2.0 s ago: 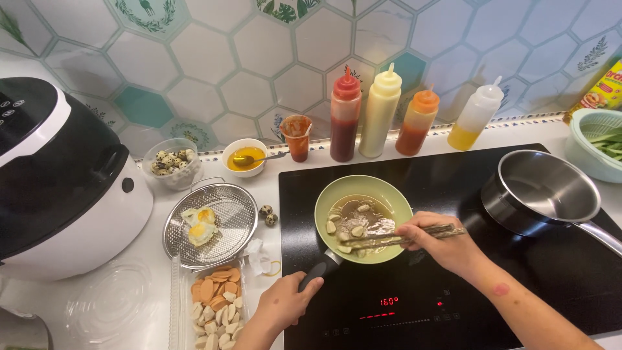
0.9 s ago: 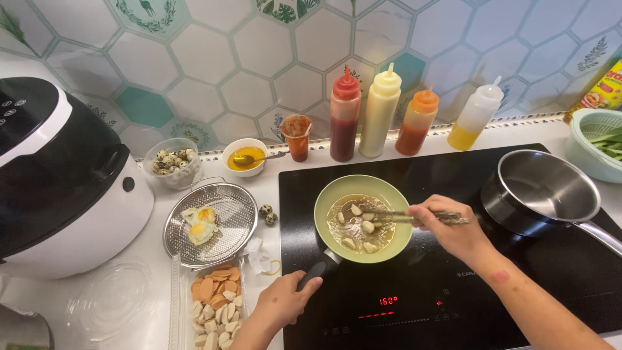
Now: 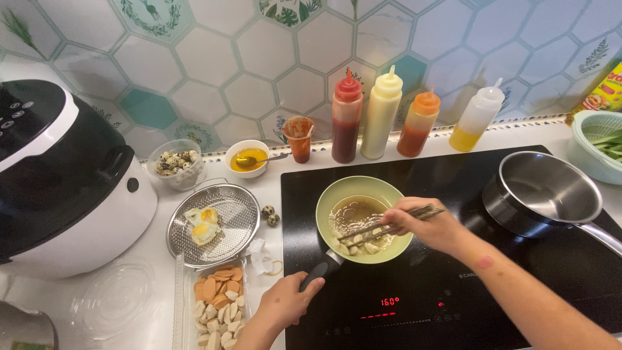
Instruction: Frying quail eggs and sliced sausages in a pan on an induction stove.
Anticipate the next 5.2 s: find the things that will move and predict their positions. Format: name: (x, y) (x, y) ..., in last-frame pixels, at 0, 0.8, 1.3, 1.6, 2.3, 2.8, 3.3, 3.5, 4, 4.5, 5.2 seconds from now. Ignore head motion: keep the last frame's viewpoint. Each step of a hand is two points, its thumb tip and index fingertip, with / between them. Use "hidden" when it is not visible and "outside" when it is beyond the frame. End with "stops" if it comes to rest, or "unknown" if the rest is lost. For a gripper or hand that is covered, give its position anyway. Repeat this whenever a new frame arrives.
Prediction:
pair of chopsticks: (391, 226) (406, 228) (395, 236) (406, 208) (424, 216) (404, 232) (385, 216) (407, 228) (405, 244) (396, 204) (374, 206)
small batch of pale sausage slices: (362, 240) (353, 230) (352, 234) (358, 231) (362, 233) (345, 229) (346, 229) (350, 227) (356, 220) (352, 217) (348, 233)
left hand: (322, 280)/(311, 294) (326, 283)/(313, 294) (327, 285)/(314, 299) (326, 284)/(316, 297) (326, 285)/(314, 298) (327, 286)/(316, 301) (329, 286)/(316, 301) (329, 286)/(318, 299) (328, 283)/(315, 303) (322, 286)/(312, 290) (211, 286)/(214, 278)
right hand: (391, 214)/(385, 221) (406, 223)/(400, 227) (395, 231)/(391, 235) (407, 205)/(404, 208) (426, 210)/(419, 214) (407, 227)/(399, 232) (391, 204)/(385, 210) (412, 214)/(404, 223) (410, 233)/(402, 241) (397, 200)/(392, 202) (361, 201)/(362, 200)

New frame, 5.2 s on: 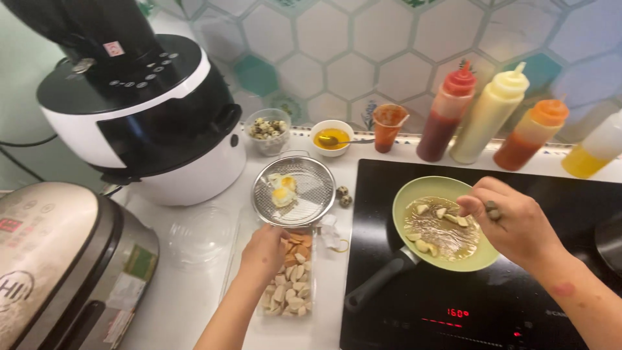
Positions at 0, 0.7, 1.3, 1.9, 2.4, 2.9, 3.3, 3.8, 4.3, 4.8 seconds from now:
pair of chopsticks: (476, 210) (440, 216) (462, 223) (464, 225) (467, 225) (475, 225) (500, 227) (532, 228) (521, 243) (517, 231)
handful of orange sausage slices: hidden hidden (281, 240) (282, 243) (276, 243) (286, 246) (296, 240) (310, 232) (442, 236) (451, 216)
small batch of pale sausage slices: (431, 228) (431, 228) (431, 228) (431, 228) (431, 228) (431, 228) (431, 228) (431, 228) (448, 237) (436, 222)
left hand: (281, 243)/(285, 238) (286, 244)/(288, 241) (282, 233)/(294, 222) (282, 240)/(281, 243) (269, 223)/(284, 231) (295, 249)/(291, 241) (298, 256)/(290, 251) (317, 226)/(316, 227) (444, 233)/(448, 216) (382, 272)/(365, 268)
right hand: (464, 201)/(461, 201) (423, 217)/(430, 212) (441, 221)/(450, 224) (442, 221)/(450, 224) (449, 222)/(450, 220) (452, 220)/(455, 221) (469, 218)/(473, 218) (554, 196)/(535, 210) (530, 250)/(527, 242) (517, 235)/(511, 228)

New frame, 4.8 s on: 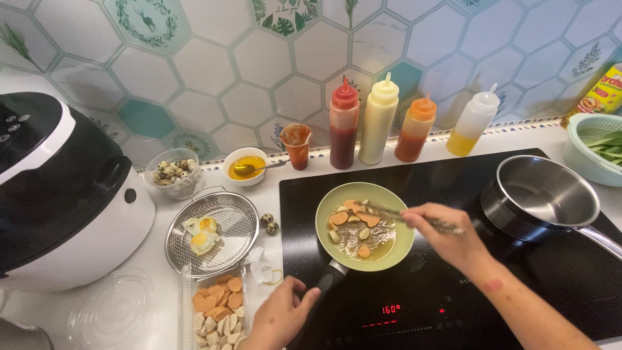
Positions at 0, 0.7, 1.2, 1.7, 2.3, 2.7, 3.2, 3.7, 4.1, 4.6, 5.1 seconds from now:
pair of chopsticks: (410, 217) (396, 208) (381, 224) (390, 214) (387, 227) (394, 223) (395, 222) (399, 206) (396, 221) (394, 245) (397, 209)
handful of orange sausage slices: (358, 218) (360, 220) (357, 220) (356, 227) (356, 223) (355, 225) (358, 227) (359, 229) (361, 239) (346, 242) (355, 224)
small batch of pale sausage slices: (351, 226) (358, 230) (360, 230) (364, 231) (362, 232) (365, 233) (368, 233) (371, 233) (373, 238) (341, 243) (348, 225)
crumpled white tissue: (259, 265) (250, 259) (228, 272) (225, 286) stops
clear plastic tray of sliced sausages: (218, 313) (218, 313) (201, 323) stops
left hand: (313, 290)/(298, 290) (290, 277)/(276, 265) (253, 299)/(240, 277) (293, 276)/(284, 275) (324, 291)/(310, 302) (309, 293)/(307, 312) (319, 302)/(311, 315) (321, 301)/(314, 311) (321, 304)/(313, 311) (322, 303)/(314, 311) (320, 304)/(310, 304)
right hand: (411, 220)/(406, 215) (402, 204)/(394, 202) (386, 218)/(379, 217) (396, 209)/(389, 207) (390, 224)/(385, 220) (400, 210)/(393, 219) (404, 215)/(402, 221) (403, 206)/(400, 204) (405, 215)/(399, 215) (399, 238)/(391, 241) (397, 209)/(395, 205)

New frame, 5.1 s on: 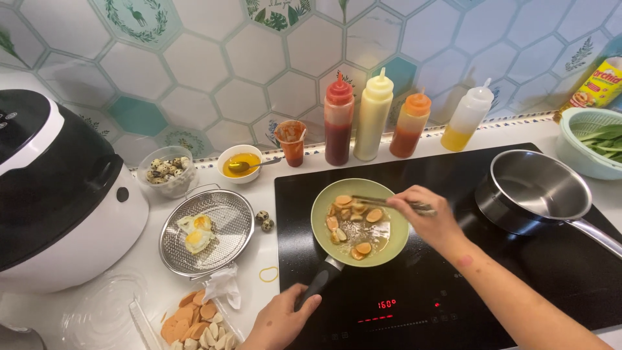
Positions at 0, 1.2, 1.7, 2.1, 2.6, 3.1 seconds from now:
pair of chopsticks: (394, 204) (393, 236) (383, 203) (416, 227) (392, 231) (391, 216)
handful of orange sausage slices: (352, 220) (342, 236) (345, 224) (347, 239) (337, 229) (342, 224)
small batch of pale sausage slices: (345, 221) (341, 242) (340, 218) (347, 240) (339, 230) (340, 216)
left hand: (318, 300)/(308, 301) (366, 346)/(370, 334) (311, 299)/(314, 291) (311, 304)/(313, 292) (311, 307)/(313, 295) (366, 316)/(374, 304)
right hand: (394, 204)/(391, 200) (395, 221)/(390, 228) (383, 203)/(381, 202) (422, 216)/(416, 223) (391, 228)/(388, 232) (393, 209)/(388, 213)

